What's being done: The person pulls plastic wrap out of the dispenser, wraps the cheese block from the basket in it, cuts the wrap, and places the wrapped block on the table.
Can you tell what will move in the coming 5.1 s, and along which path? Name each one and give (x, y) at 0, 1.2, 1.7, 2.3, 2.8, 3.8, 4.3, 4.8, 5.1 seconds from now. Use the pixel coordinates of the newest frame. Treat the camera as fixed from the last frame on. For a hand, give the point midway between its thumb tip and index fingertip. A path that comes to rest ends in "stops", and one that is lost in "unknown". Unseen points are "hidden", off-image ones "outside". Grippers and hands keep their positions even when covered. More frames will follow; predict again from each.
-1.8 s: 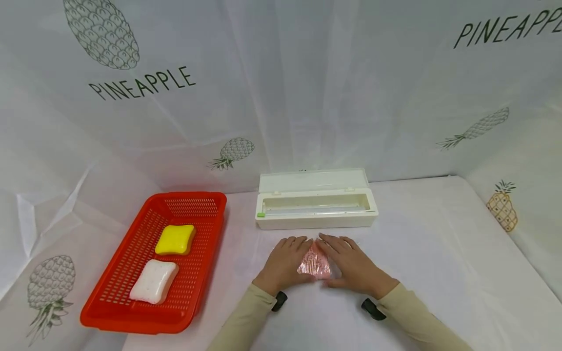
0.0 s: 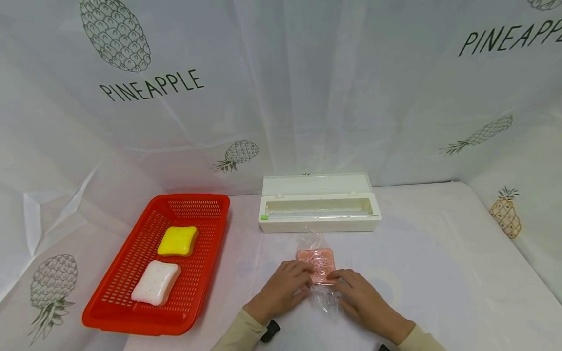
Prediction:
pink block in plastic wrap: (316, 266) (316, 270) (315, 269) (313, 268) (313, 270) (319, 281) stops
left hand: (313, 295) (305, 277) (310, 278) (308, 274) (315, 285) (317, 295) (308, 269) (308, 256) (309, 254)
right hand: (334, 301) (332, 270) (327, 268) (322, 280) (326, 280) (329, 295) (332, 265) (328, 251) (325, 259)

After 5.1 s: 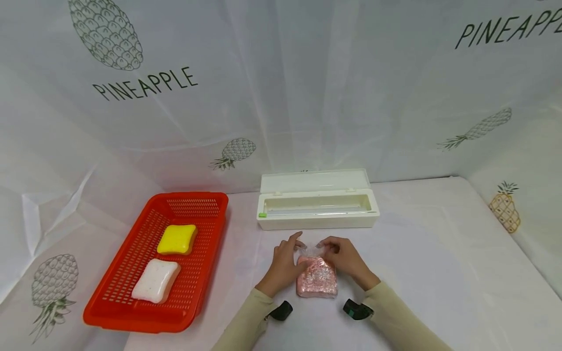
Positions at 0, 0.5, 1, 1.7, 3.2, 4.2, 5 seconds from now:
pink block in plastic wrap: (316, 277) (316, 282) (318, 285) (317, 285) (321, 285) (328, 289) (326, 287)
left hand: (308, 250) (309, 269) (312, 283) (315, 294) (317, 299) (311, 280) (319, 291)
right hand: (324, 256) (326, 269) (327, 288) (325, 292) (336, 287) (341, 273) (338, 292)

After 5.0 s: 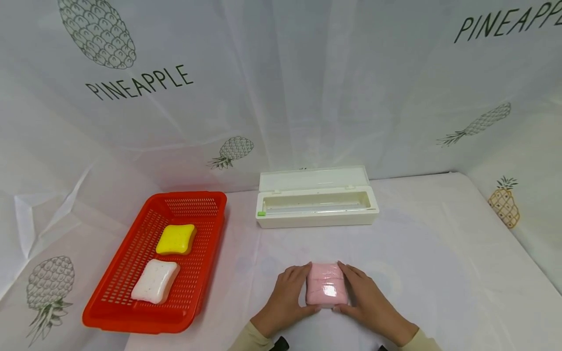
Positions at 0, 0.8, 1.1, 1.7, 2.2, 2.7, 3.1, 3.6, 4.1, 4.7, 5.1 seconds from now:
pink block in plastic wrap: (326, 285) (361, 270) (383, 262) (415, 246) (424, 242) (425, 241) (424, 242) (432, 243) stops
left hand: (319, 289) (354, 274) (375, 268) (405, 252) (415, 253) (406, 259) (350, 250) (286, 221) stops
right hand: (338, 290) (375, 273) (398, 265) (435, 251) (442, 249) (446, 246) (424, 242) (369, 224) (352, 218) stops

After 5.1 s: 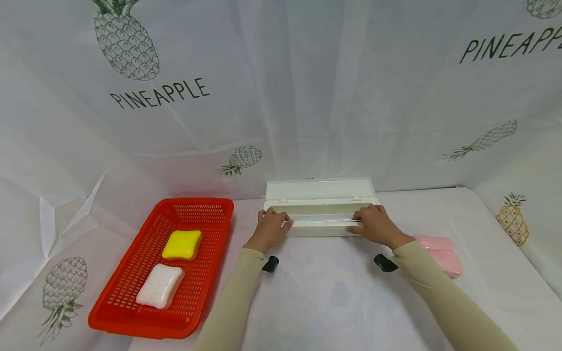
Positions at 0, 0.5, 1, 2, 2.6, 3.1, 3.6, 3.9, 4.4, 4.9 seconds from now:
left hand: (292, 225) (292, 224) (290, 225) (290, 224) (302, 216) (302, 215) (313, 214) (309, 212) (289, 210) (285, 207)
right hand: (354, 230) (354, 229) (353, 229) (358, 211) (356, 209) (356, 209) (356, 213) (357, 214) (359, 215) (365, 210)

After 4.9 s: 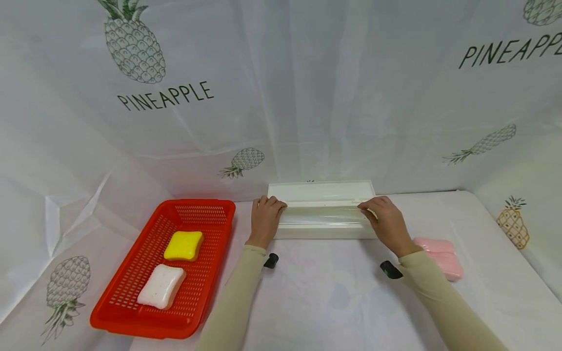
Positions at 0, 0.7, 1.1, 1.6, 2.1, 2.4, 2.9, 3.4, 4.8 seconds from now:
clear plastic wrap sheet: (322, 214) (322, 214) (322, 216) (324, 214) (324, 211) (325, 211) (325, 209) (326, 207) (329, 198)
left hand: (287, 209) (283, 213) (281, 217) (277, 214) (274, 206) (273, 203) (269, 202) (266, 199) (257, 181)
right hand: (366, 212) (369, 212) (372, 220) (376, 212) (384, 201) (391, 201) (394, 199) (401, 194) (421, 175)

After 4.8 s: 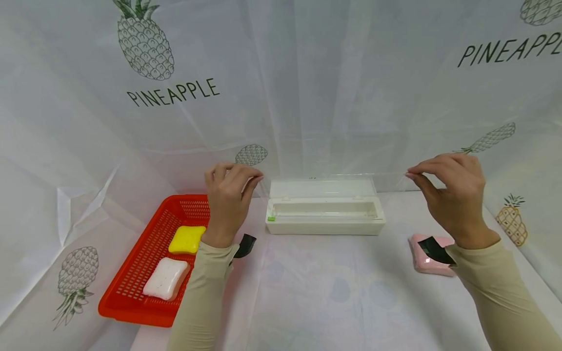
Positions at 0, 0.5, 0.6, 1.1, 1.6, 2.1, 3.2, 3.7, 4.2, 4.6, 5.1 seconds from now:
clear plastic wrap sheet: (330, 193) (330, 188) (330, 186) (333, 200) (333, 266) (327, 286) stops
left hand: (261, 175) (257, 165) (257, 162) (252, 185) (261, 315) outside (250, 303) (190, 259) (179, 272) (175, 273) unknown
right hand: (420, 170) (422, 157) (424, 155) (440, 183) (429, 324) outside outside outside stops

